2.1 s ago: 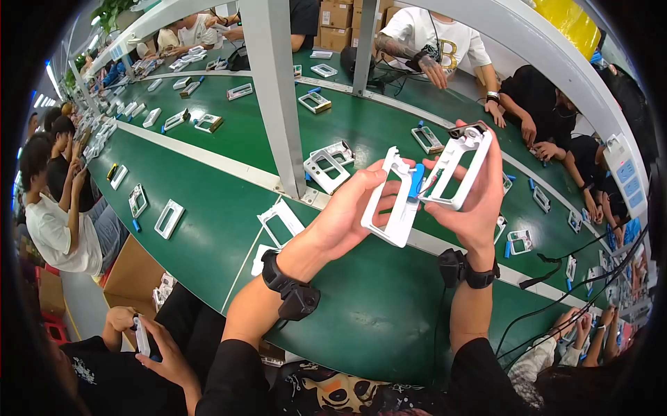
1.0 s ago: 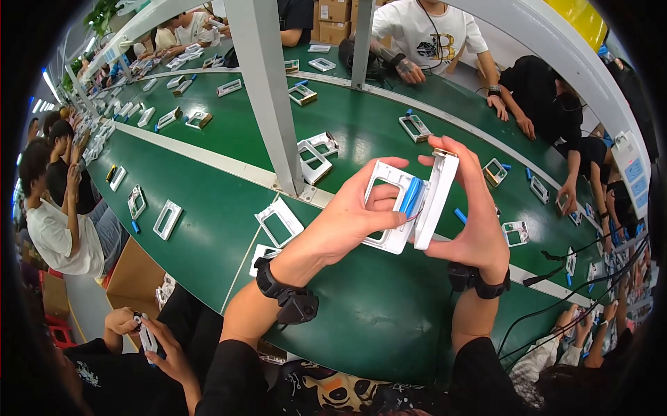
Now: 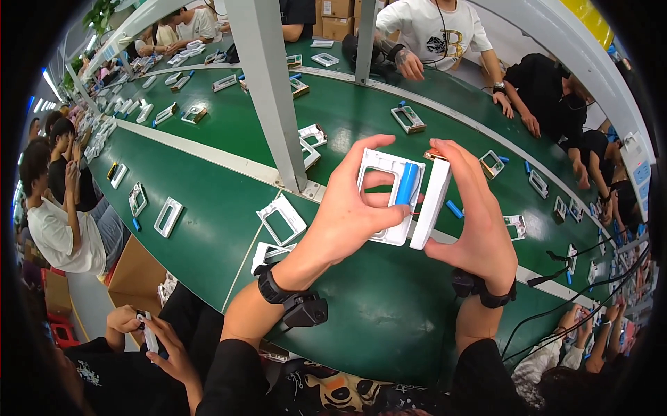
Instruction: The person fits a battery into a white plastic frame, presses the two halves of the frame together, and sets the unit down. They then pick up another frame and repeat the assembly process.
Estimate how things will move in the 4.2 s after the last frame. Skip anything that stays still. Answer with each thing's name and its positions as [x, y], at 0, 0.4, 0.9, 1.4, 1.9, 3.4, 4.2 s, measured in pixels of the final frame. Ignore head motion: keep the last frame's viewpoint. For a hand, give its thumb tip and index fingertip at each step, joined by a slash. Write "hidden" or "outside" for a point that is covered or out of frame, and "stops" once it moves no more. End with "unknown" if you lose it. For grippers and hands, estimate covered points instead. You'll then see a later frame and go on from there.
white frame half with gold end cap: [430, 202] [429, 205] [434, 189] [433, 197] [433, 200] [408, 206] [402, 209]
blue cylindrical battery: [406, 185] [412, 190] [410, 189] [416, 190] [417, 196] [413, 199] [405, 200]
left hand: [405, 214]/[393, 142] [406, 214]/[393, 145] [406, 204]/[391, 148] [413, 204]/[400, 155] [413, 223]/[405, 156] [413, 221]/[407, 151] [403, 186]/[405, 168]
right hand: [431, 235]/[436, 144] [426, 242]/[437, 143] [416, 230]/[441, 126] [411, 243]/[439, 124] [415, 241]/[440, 130] [408, 245]/[413, 152] [405, 246]/[399, 156]

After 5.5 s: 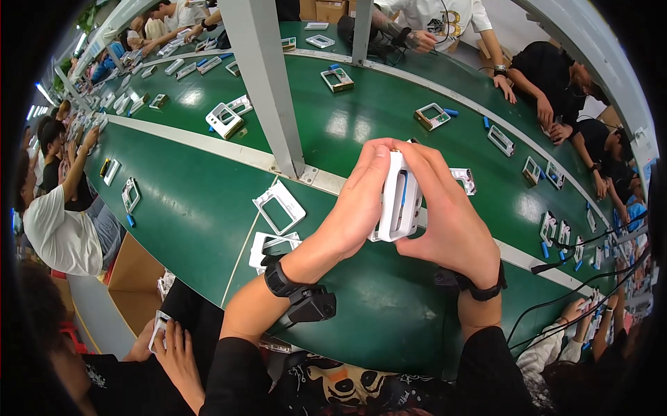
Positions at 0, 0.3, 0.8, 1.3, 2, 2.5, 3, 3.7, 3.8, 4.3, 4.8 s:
white frame half with gold end cap: [402, 197] [402, 193] [403, 192] [405, 191] [414, 196] [416, 194] [412, 195] [402, 184] [400, 186] [397, 184] [395, 192]
white plastic frame cover: [387, 196] [386, 194] [389, 192] [391, 192] [400, 194] [403, 192] [401, 192] [388, 182] [386, 184] [381, 185] [379, 191]
blue cylindrical battery: [403, 194] [406, 186] [404, 182] [407, 184] hidden hidden hidden hidden hidden [399, 175] [397, 182]
left hand: [380, 141]/[405, 146] [377, 138]/[408, 139] [377, 129]/[411, 135] [376, 123]/[403, 128] [412, 169]/[405, 130] [419, 168]/[408, 132] [412, 166]/[398, 128] [401, 150]/[396, 120] [393, 143]/[399, 120] [357, 125]/[400, 116] [359, 123]/[406, 118]
right hand: [404, 237]/[396, 147] [405, 234]/[398, 145] [406, 232]/[397, 142] [407, 230]/[401, 142] [414, 235]/[406, 146] [420, 236]/[406, 145] [411, 236]/[401, 145] [399, 226]/[394, 127] [400, 228]/[395, 129] [399, 227]/[395, 126] [398, 234]/[391, 130]

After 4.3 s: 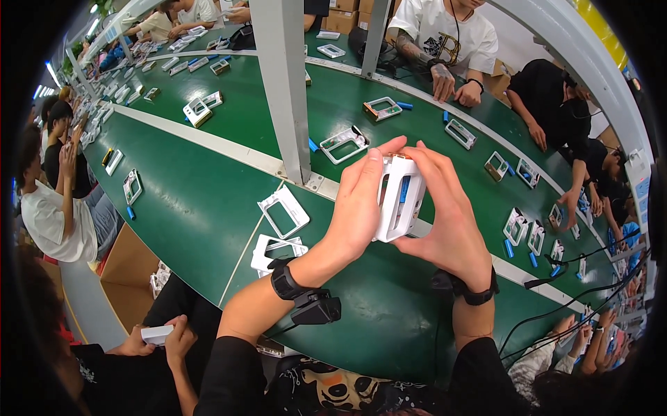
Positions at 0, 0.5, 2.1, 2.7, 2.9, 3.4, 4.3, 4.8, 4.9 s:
white frame half with gold end cap: [401, 198] [401, 204] [415, 213] [430, 230] [437, 242] [454, 251] [484, 259] [491, 285] [489, 281]
white plastic frame cover: [389, 198] [388, 203] [401, 213] [420, 230] [427, 239] [444, 249] [480, 264] [489, 288] [487, 284]
blue cylindrical battery: [403, 190] [403, 196] [416, 204] hidden hidden hidden hidden hidden hidden
left hand: [374, 149]/[406, 142] [378, 148]/[412, 144] [372, 139]/[422, 143] [423, 173]/[435, 152] [450, 208]/[441, 168] [464, 229]/[461, 197] [487, 268]/[482, 240] [486, 296]/[491, 271] [482, 289]/[488, 266]
right hand: [400, 232]/[404, 152] [400, 238]/[402, 156] [409, 251]/[415, 158] [423, 265]/[431, 173] [428, 272]/[444, 188] [440, 273]/[461, 209] [529, 264]/[517, 212] [545, 265]/[500, 265] [543, 260]/[498, 259]

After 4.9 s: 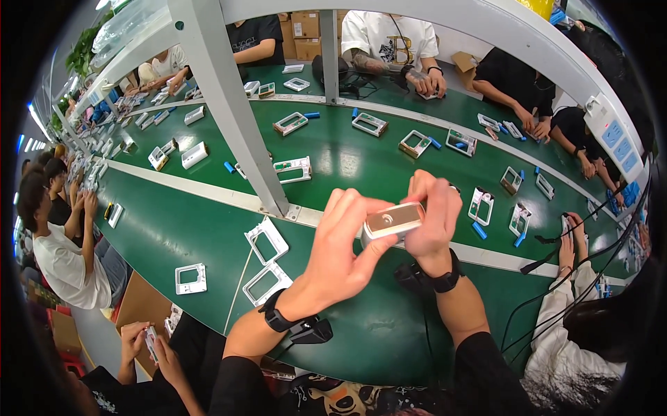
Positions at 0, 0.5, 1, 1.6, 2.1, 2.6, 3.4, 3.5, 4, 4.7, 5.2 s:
white frame half with gold end cap: [394, 224] [396, 208] [414, 219] [424, 212] [429, 217] [434, 233] [433, 238] [438, 241] [437, 228] [465, 219] [480, 201]
white plastic frame cover: [392, 227] [396, 210] [416, 220] [424, 212] [429, 217] [434, 233] [433, 238] [438, 241] [437, 228] [465, 219] [480, 201]
left hand: [390, 234]/[386, 208] [370, 223]/[374, 191] [406, 231]/[407, 206] [407, 224]/[409, 200] [409, 233]/[410, 206] [425, 245]/[431, 217] [436, 247]/[441, 221] [440, 248]/[446, 224] [438, 231]/[437, 213] [439, 230]/[443, 210] outside
right hand: [443, 180]/[409, 204] [447, 198]/[418, 193] [454, 193]/[433, 206] [484, 202]/[432, 201] [484, 210]/[440, 208] [471, 223]/[445, 221] [458, 219]/[451, 224] [459, 220]/[454, 227] [470, 207]/[455, 215] [514, 194]/[479, 204] [511, 164]/[495, 184]

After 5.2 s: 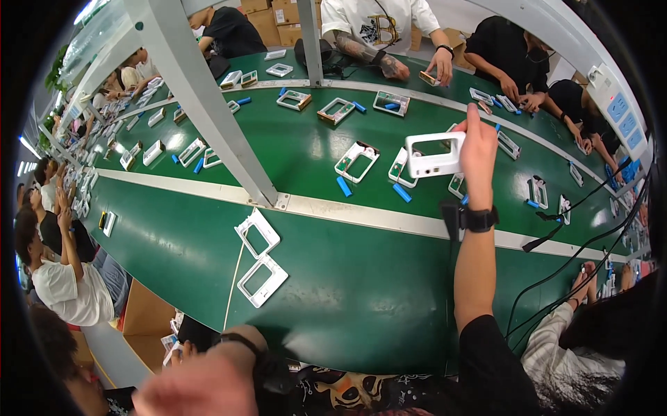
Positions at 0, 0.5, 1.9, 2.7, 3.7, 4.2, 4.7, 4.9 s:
white frame half with gold end cap: [436, 155] [444, 179] [435, 180] [436, 181] [443, 177] stops
white plastic frame cover: [436, 155] [444, 179] [435, 180] [436, 181] [443, 177] stops
right hand: [471, 109]/[456, 134] [442, 143]/[455, 157] [433, 158]/[440, 156] [436, 160]/[442, 156] [472, 212]/[468, 185] [532, 160]/[526, 152] [540, 159]/[534, 152] [542, 161]/[537, 154]

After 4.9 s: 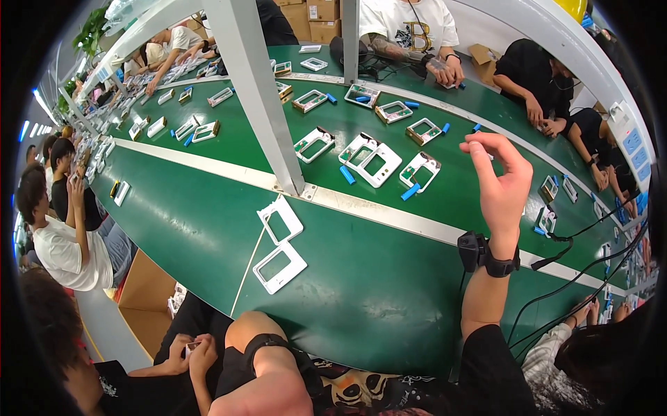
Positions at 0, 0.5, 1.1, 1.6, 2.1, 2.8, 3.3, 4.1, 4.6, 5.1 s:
white plastic frame cover: [279, 267] [279, 267] [297, 273] [355, 273] stops
white frame half with circuit board and wired battery: [420, 172] [420, 172] [420, 172] [420, 172] [420, 172] [426, 168] [429, 177] [464, 194] [496, 220] [516, 207]
left hand: outside outside outside [264, 354]/[274, 336] [380, 151]/[359, 178] [394, 164]/[375, 180] [406, 169]/[387, 184] [436, 174]/[423, 143] [448, 195]/[460, 183] [447, 195]/[452, 167]
right hand: [474, 144]/[469, 138] [418, 178]/[417, 170] [337, 304]/[308, 281] [412, 195]/[417, 161] [410, 191]/[426, 145] [428, 189]/[430, 164] [423, 195]/[423, 182] [457, 199]/[452, 174] [459, 203]/[459, 165] [471, 197]/[477, 169]

